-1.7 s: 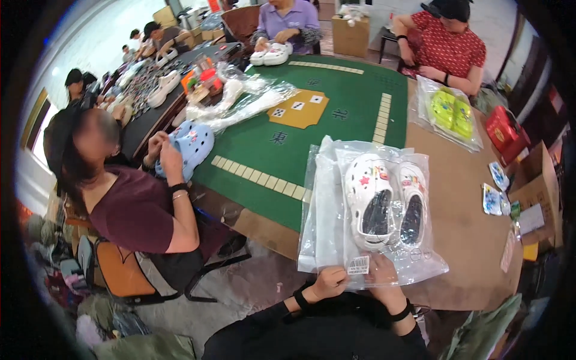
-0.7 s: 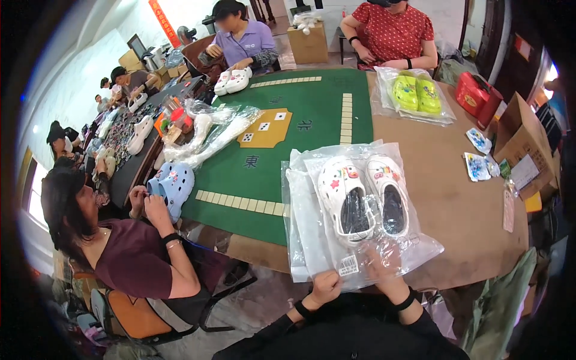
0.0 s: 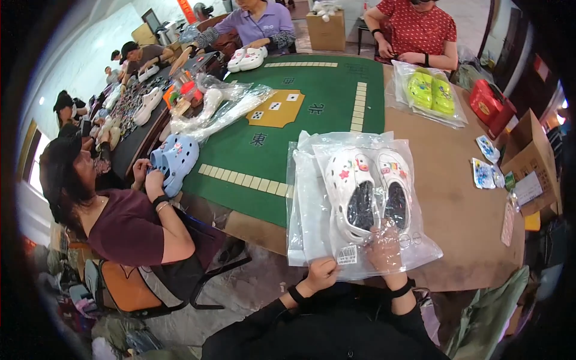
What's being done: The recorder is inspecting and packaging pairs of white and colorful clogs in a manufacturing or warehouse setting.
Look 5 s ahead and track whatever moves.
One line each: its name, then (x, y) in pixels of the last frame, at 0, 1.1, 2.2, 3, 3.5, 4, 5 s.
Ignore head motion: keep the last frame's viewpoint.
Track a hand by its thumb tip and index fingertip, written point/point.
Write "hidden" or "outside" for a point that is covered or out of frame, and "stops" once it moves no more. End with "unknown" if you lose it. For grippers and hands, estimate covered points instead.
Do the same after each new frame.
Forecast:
clear plastic bag with pair of white clogs: (371, 203) (374, 207) (372, 215) (364, 213) (356, 215) (363, 211) (371, 212)
left hand: (339, 265)/(330, 270) (335, 246)/(341, 242) (330, 225)/(352, 224) unknown
right hand: (368, 246)/(372, 229) (371, 256)/(383, 235) (371, 257)/(389, 224) (368, 259)/(377, 237) (362, 258)/(369, 235) (374, 255)/(371, 234) (352, 259)/(367, 233)

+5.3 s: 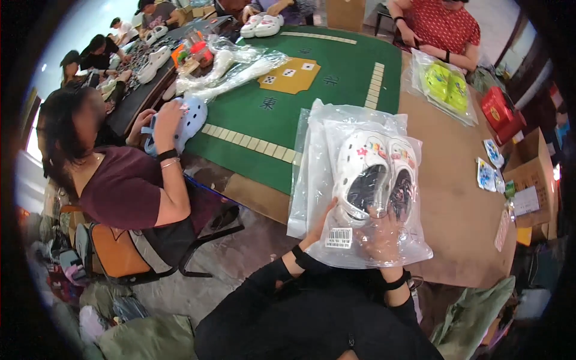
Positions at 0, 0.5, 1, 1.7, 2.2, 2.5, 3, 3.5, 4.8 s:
clear plastic bag with pair of white clogs: (376, 186) (377, 185) (381, 184) (384, 179) (382, 179) (385, 180) (386, 180) (386, 182) (384, 184)
left hand: (331, 198)/(352, 200) (288, 178)/(288, 160) (368, 251)/(359, 205) (361, 232)/(367, 209) (360, 237)/(368, 220) (359, 238)/(367, 219) (352, 236)/(367, 219) (351, 238)/(366, 221) unknown
right hand: (357, 234)/(371, 207) (362, 224)/(382, 195) (386, 222)/(411, 199) (387, 223)/(407, 200) (382, 214)/(401, 190) (387, 228)/(407, 206) (389, 226)/(408, 206) (390, 230)/(406, 205) (386, 216)/(396, 191)

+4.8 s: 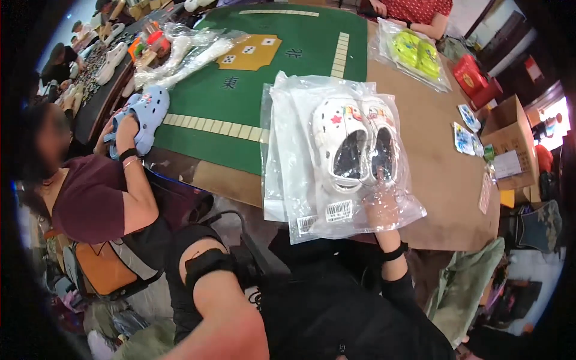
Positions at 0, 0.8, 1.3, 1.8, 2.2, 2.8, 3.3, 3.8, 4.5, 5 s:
right hand: (364, 187)/(371, 161) (361, 189)/(371, 164) (360, 196)/(369, 169) (357, 196)/(370, 168) (356, 189)/(377, 160) (359, 193)/(385, 165) (358, 194)/(383, 167) (343, 199)/(368, 165) (361, 183)/(380, 161) (356, 151)/(371, 138)

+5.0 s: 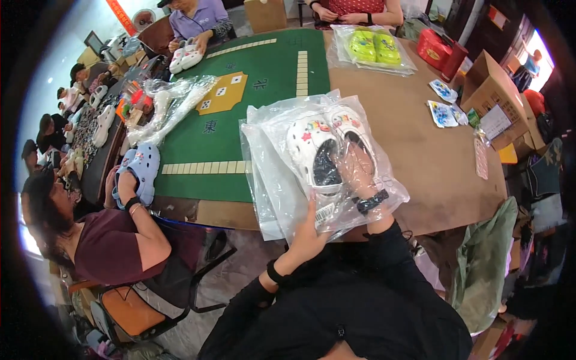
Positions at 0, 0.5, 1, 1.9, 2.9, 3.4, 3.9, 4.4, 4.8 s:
clear plastic bag with pair of white clogs: (331, 157) (325, 161) (324, 165) (326, 169) (332, 167) (328, 156) stops
left hand: (330, 224)/(309, 192) (279, 192)/(297, 185) (277, 188)/(303, 180) (279, 191)/(304, 187) (300, 193)/(315, 194) (301, 198)/(315, 190) (303, 196)/(315, 187) (299, 208)/(295, 187) (323, 232)/(297, 193)
right hand: (333, 159)/(345, 142) (342, 165)/(348, 149) (339, 171)/(344, 158) (340, 172)/(346, 155) unknown

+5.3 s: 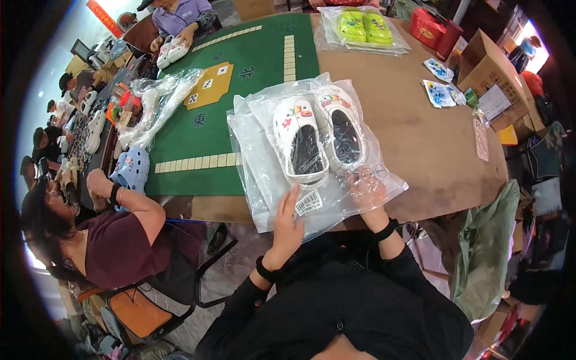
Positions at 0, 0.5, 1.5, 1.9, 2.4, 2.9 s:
left hand: (299, 218)/(296, 186) (300, 217)/(293, 187) (301, 218)/(293, 187) (291, 220)/(286, 203) (301, 233)/(296, 233) (299, 234)/(291, 234)
right hand: (349, 179)/(354, 175) (318, 206)/(314, 196) (358, 188)/(360, 171) (369, 188)/(376, 170) (313, 239)/(318, 247) (322, 235)/(317, 236)

